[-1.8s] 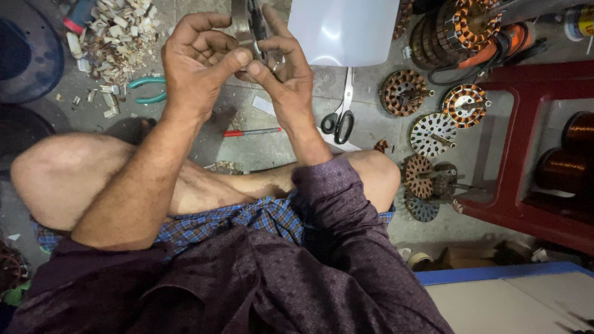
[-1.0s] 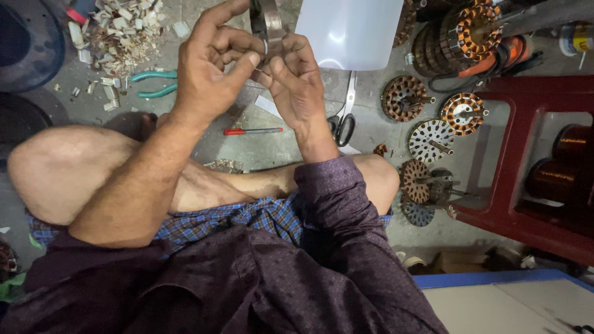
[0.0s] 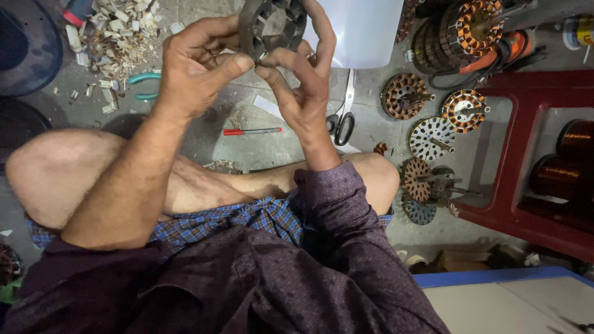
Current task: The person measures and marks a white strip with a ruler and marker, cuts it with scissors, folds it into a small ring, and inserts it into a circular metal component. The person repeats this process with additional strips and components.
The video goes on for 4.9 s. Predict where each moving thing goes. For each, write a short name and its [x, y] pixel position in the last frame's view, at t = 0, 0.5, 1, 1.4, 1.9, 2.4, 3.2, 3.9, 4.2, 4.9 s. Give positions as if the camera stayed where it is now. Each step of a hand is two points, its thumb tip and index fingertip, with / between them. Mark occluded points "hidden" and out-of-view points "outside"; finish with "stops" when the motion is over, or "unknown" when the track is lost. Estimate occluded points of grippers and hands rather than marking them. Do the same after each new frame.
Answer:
dark slotted metal stator ring: [273, 26] [268, 30] [276, 29] [283, 27] [280, 23] [253, 49] [252, 55] stops
small white insulation strip piece: [263, 58] [256, 58] [266, 60] [276, 60] [273, 58] hidden hidden hidden hidden hidden
left hand: [246, 63]/[241, 23] [238, 60]/[236, 23] [246, 63]/[239, 27] [259, 67]/[251, 36] [260, 63]/[253, 32] [245, 56]/[249, 35] [244, 61]/[244, 39] [245, 58]/[244, 47] [246, 60]/[246, 49] [247, 63]/[242, 52]
right hand: [258, 66]/[266, 59] [254, 61]/[251, 62] [261, 63]/[282, 57] [263, 71]/[287, 54] [267, 68]/[278, 58] [261, 65]/[261, 55] [258, 65]/[258, 57] [258, 62]/[260, 58] stops

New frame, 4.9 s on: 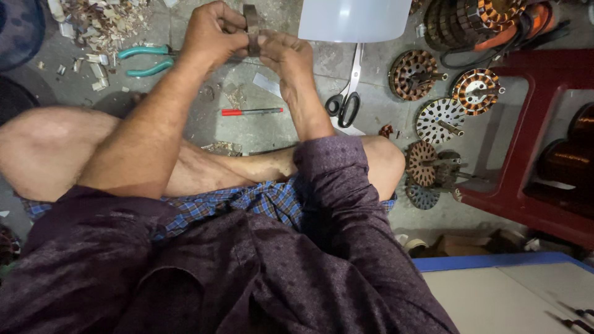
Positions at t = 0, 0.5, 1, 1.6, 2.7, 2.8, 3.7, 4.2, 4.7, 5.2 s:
dark slotted metal stator ring: [251, 30] [242, 198] stops
small white insulation strip piece: hidden [233, 1] [262, 11] [252, 96] [265, 252] [260, 256] [265, 264] [261, 258] [260, 260] [260, 269]
left hand: [248, 37]/[242, 24] outside [251, 10]/[252, 3] [242, 103]/[243, 80] [263, 266]/[257, 253] [259, 274]/[252, 256] [256, 268]/[262, 249] [254, 275]/[253, 262] [252, 274]/[253, 261] [256, 285]/[253, 274]
right hand: [263, 40]/[262, 37] [250, 41]/[257, 30] [277, 29]/outside [267, 94]/[268, 79] [281, 268]/[276, 246] [280, 259]/[280, 241] [277, 265]/[275, 273] [270, 254]/[272, 244] [267, 253]/[270, 245] [269, 260]/[274, 248]

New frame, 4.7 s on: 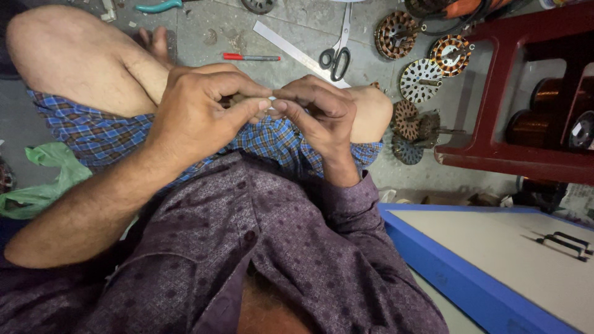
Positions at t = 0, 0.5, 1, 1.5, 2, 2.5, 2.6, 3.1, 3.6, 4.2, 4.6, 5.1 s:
small white insulation strip piece: [272, 100] [273, 104] [278, 97] [276, 99] [279, 93] [289, 88] [289, 90] [290, 94] [291, 94] [290, 98] [290, 98] [293, 104]
left hand: [267, 103]/[266, 95] [271, 105]/[267, 99] [271, 102]/[266, 95] [275, 102]/[270, 93] [276, 96]/[271, 86] [277, 92]/[275, 79] [277, 97]/[276, 83] [284, 102]/[282, 91] [283, 97]/[286, 85] [278, 100]/[278, 97] [283, 99]/[281, 89] [284, 111]/[284, 97]
right hand: [277, 103]/[280, 91] [279, 104]/[284, 92] [282, 102]/[287, 91] [281, 102]/[286, 92] [284, 99]/[290, 91] [297, 96]/[304, 78] [296, 99]/[303, 81] [294, 99]/[302, 85] [298, 101]/[304, 87] [287, 101]/[294, 87] [291, 104]/[302, 92] [294, 103]/[306, 96]

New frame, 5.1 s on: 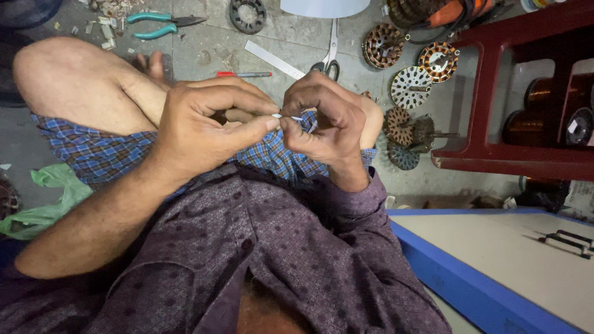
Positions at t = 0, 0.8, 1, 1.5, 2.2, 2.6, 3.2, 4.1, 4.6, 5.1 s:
small white insulation strip piece: [279, 116] [278, 104] [277, 104] [271, 102] [264, 101] [268, 99] [271, 96] [266, 99] [197, 86] [157, 29]
left hand: [271, 122]/[270, 110] [267, 109]/[269, 100] [266, 108]/[264, 100] [261, 101]/[258, 100] [264, 106]/[259, 92] [263, 100]/[261, 91] [258, 102]/[258, 89] [253, 98]/[249, 90] [185, 91]/[179, 85] [147, 32]/[136, 31]
right hand: [280, 114]/[290, 107] [279, 108]/[289, 98] [278, 110]/[286, 99] [278, 107]/[283, 96] [275, 105]/[280, 92] [272, 104]/[278, 93] [283, 97]/[286, 89] [279, 101]/[283, 91] [234, 84]/[233, 71] [183, 34]/[179, 18]

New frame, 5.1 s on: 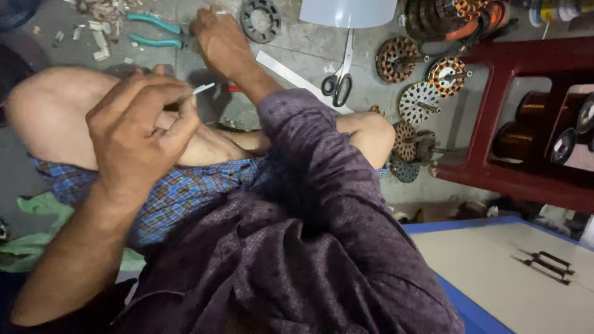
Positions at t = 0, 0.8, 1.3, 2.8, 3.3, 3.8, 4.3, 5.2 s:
small white insulation strip piece: [202, 89] [273, 34] [294, 18] [295, 23] [296, 25] [295, 22] [294, 26] [293, 31]
teal-handled pliers: [179, 33] [266, 32] [315, 32] [312, 25] [304, 40] [305, 39] [306, 34] [310, 29]
left hand: [191, 92]/[182, 94] [293, 38]/[285, 38] [287, 38]/[286, 33] [284, 34]/[285, 32] [288, 33]/[286, 32] [290, 26]/[285, 30] [288, 31]/[285, 32] [286, 36]/[289, 28]
right hand: [199, 46]/[196, 29] [349, 13]/[349, 13] [312, 39]/[311, 28] [310, 30]/[309, 24] [304, 43]/[304, 39] [305, 43]/[304, 33] [309, 37]/[309, 29] [310, 31]/[313, 25]

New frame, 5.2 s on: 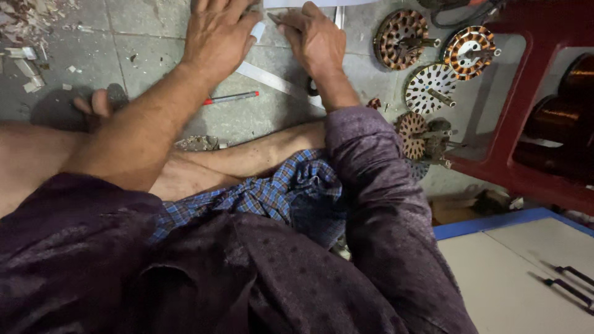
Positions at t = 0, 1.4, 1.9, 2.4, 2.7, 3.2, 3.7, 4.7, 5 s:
small white insulation strip piece: [258, 31] [250, 234] [251, 277] [249, 279] [251, 261] [243, 274] [251, 252] [253, 278] [254, 276]
teal-handled pliers: [282, 22] [301, 161] stops
left hand: [251, 38]/[253, 28] [234, 234]/[230, 213] [243, 279]/[236, 263] [248, 285]/[232, 292] [247, 272]/[241, 262] [234, 272]/[228, 279] [240, 268]/[236, 255] [241, 298]/[239, 288] [246, 303]/[241, 291]
right hand: [280, 27]/[284, 19] [289, 233]/[282, 212] [263, 270]/[255, 285] [258, 270]/[261, 266] [267, 253]/[272, 252] [257, 265]/[263, 268] [264, 241]/[271, 235] [261, 267]/[264, 262] [264, 262]/[265, 258]

